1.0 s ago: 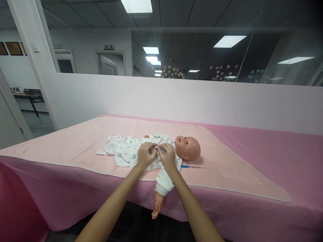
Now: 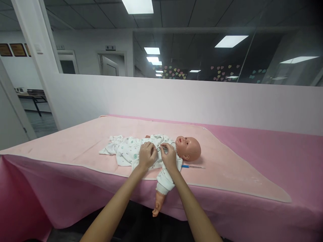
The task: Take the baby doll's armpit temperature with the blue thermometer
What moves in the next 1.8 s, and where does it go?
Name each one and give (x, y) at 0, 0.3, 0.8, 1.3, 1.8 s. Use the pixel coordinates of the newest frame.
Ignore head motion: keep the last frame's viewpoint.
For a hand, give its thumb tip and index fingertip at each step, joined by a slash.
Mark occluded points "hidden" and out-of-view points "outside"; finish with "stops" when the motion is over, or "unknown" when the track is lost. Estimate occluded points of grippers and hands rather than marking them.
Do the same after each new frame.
left hand: (155, 148)/(156, 151) (159, 149)/(159, 149) (141, 150)/(146, 149) (146, 151)/(148, 149) (147, 152)/(148, 150)
right hand: (162, 148)/(160, 147) (162, 148)/(160, 148) (148, 155)/(145, 152) (151, 149)/(150, 151) (151, 150)/(150, 150)

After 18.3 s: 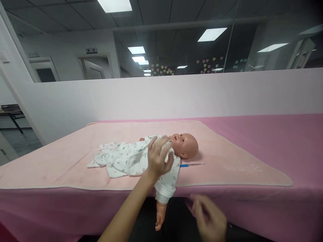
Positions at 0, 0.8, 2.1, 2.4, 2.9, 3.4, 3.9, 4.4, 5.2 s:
blue-capped thermometer: (191, 165) (197, 162) (180, 183) (194, 167) stops

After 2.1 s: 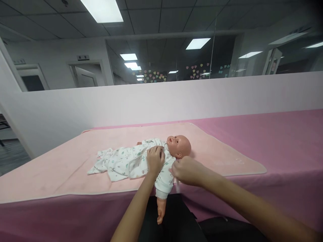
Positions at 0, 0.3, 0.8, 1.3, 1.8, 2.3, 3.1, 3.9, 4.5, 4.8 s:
blue-capped thermometer: (176, 180) (188, 165) stops
left hand: (162, 152)/(164, 150) (163, 152)/(165, 150) (162, 150)/(164, 148) (159, 149)/(160, 148) (160, 150)/(161, 148) (161, 150)/(162, 147) (151, 154)/(153, 149) stops
right hand: (176, 154)/(179, 156) (188, 163)/(189, 167) (193, 163)/(189, 163) (162, 151)/(155, 145) (163, 149)/(160, 146) (164, 149)/(160, 146) (167, 147)/(164, 145) (162, 149)/(162, 146) (162, 149)/(161, 150) (162, 149)/(160, 150)

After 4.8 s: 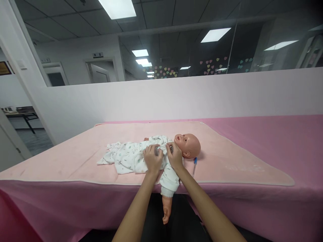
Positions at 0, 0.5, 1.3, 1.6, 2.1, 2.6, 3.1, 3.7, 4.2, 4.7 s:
left hand: (159, 150)/(160, 147) (159, 148)/(161, 147) (160, 149)/(161, 145) (159, 149)/(160, 148) (160, 151)/(161, 149) (159, 151)/(160, 149) (159, 148)/(160, 147) (158, 147)/(158, 148) (146, 154)/(149, 152) (145, 153)/(148, 154)
right hand: (168, 146)/(167, 147) (168, 146)/(167, 148) (164, 150)/(161, 147) (164, 149)/(162, 146) (165, 148)/(162, 149) (166, 149)/(163, 149) (165, 148)/(163, 149) (166, 148)/(163, 150) (166, 148)/(164, 150) (161, 151)/(160, 151)

